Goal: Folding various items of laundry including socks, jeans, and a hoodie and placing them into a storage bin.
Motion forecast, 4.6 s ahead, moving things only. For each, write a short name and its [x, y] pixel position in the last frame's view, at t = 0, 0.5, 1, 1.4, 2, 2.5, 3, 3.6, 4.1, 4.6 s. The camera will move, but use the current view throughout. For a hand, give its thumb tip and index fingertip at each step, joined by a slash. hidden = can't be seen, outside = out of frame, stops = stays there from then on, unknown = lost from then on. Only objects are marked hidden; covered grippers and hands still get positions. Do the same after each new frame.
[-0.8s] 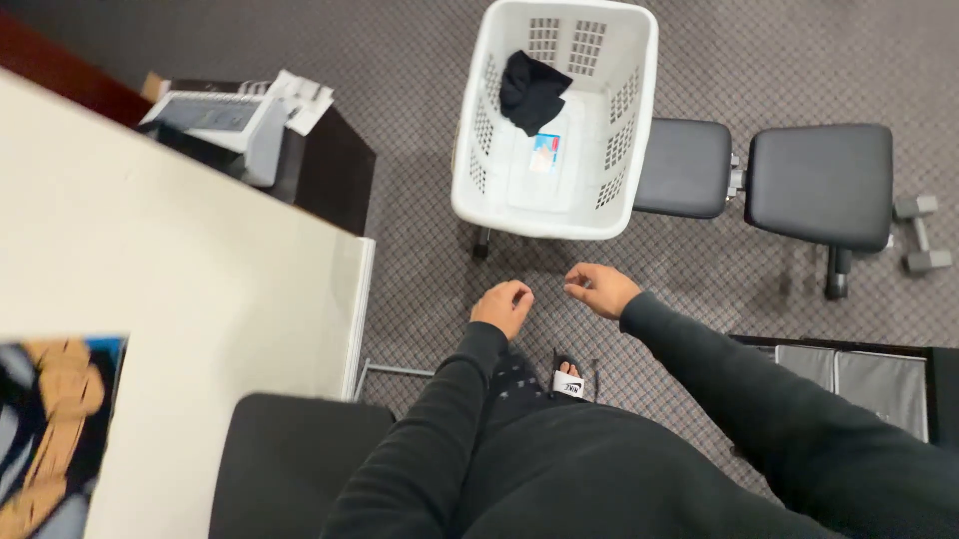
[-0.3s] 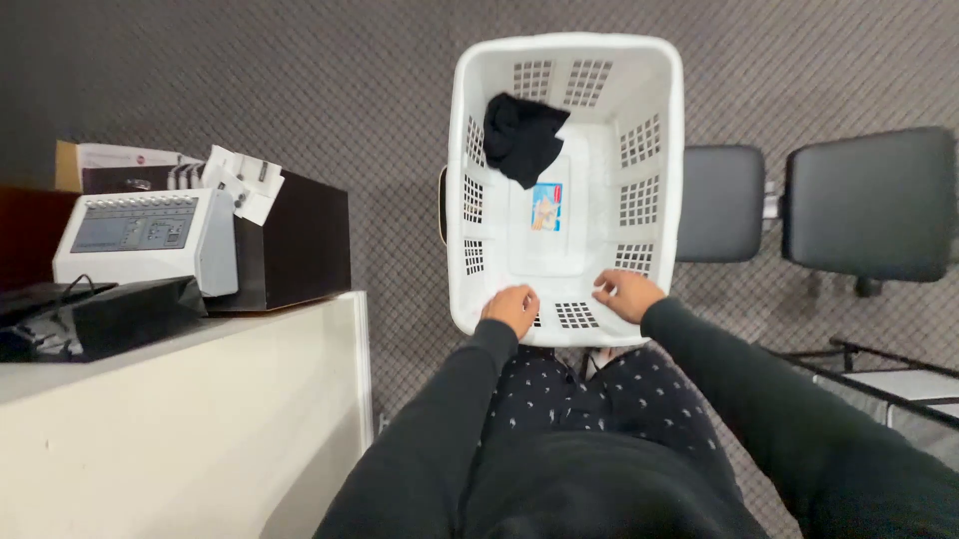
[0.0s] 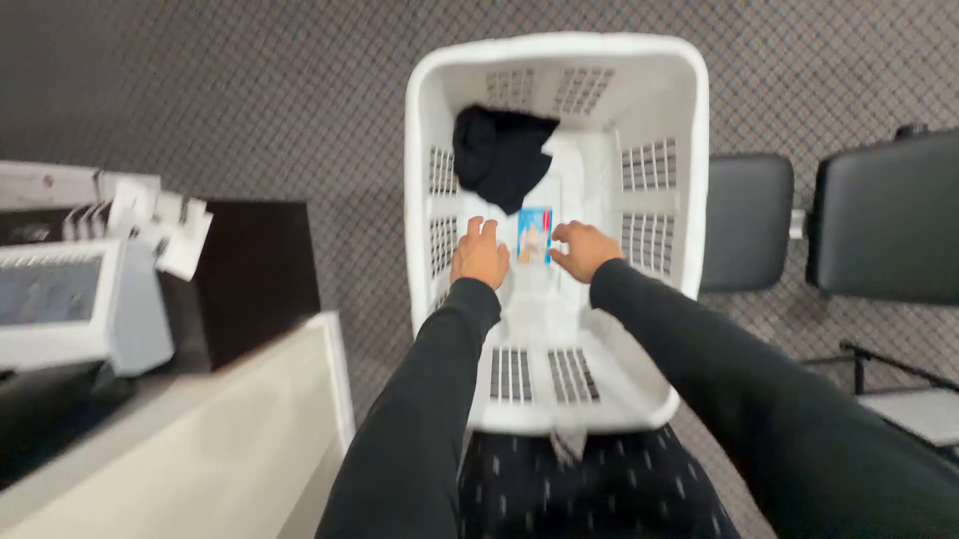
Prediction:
black tank top: [501, 156] [504, 178] [558, 340] [641, 422] outside outside outside outside outside outside
left hand: [506, 252]/[499, 231] [508, 233]/[504, 216] [525, 313]/[538, 305] [549, 350]/[562, 336] outside outside outside outside outside outside
right hand: [553, 255]/[558, 243] [531, 235]/[526, 230] [578, 328]/[587, 331] [646, 369]/[630, 332] outside outside outside outside outside outside

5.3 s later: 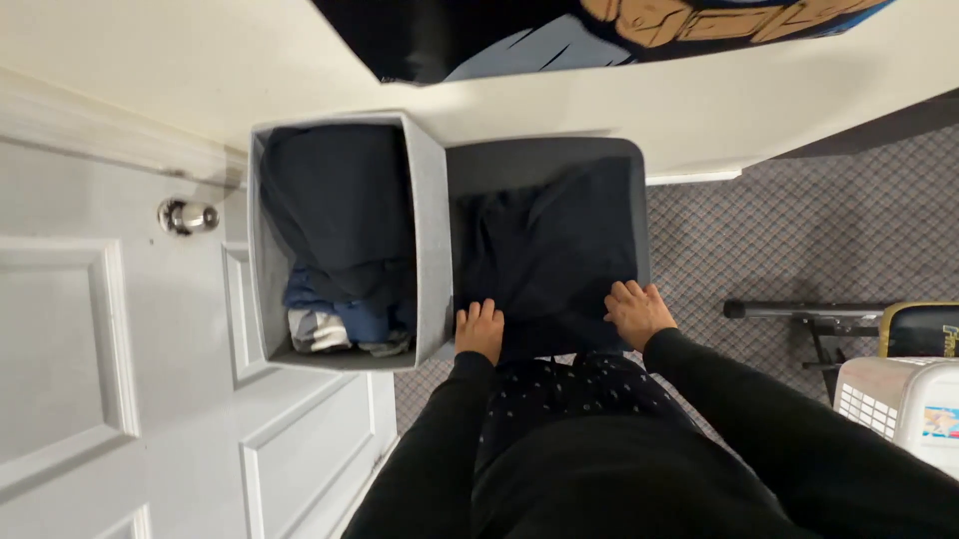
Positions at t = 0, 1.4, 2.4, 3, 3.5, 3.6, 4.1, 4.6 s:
black tank top: [548, 258] [552, 278] [554, 246] [553, 259] [556, 185] [556, 186] [555, 204] [352, 271]
left hand: [499, 325]/[495, 316] [490, 258]/[489, 231] [488, 298]/[495, 281] [492, 300]/[500, 276] [517, 208]/[516, 175] [528, 227]/[522, 179] [519, 219]/[522, 210] [306, 320]/[310, 276]
right hand: [602, 314]/[613, 303] [609, 265]/[604, 224] [633, 298]/[620, 289] [630, 308]/[625, 290] [607, 203]/[609, 164] [590, 227]/[588, 170] [608, 224]/[584, 201] [408, 311]/[370, 279]

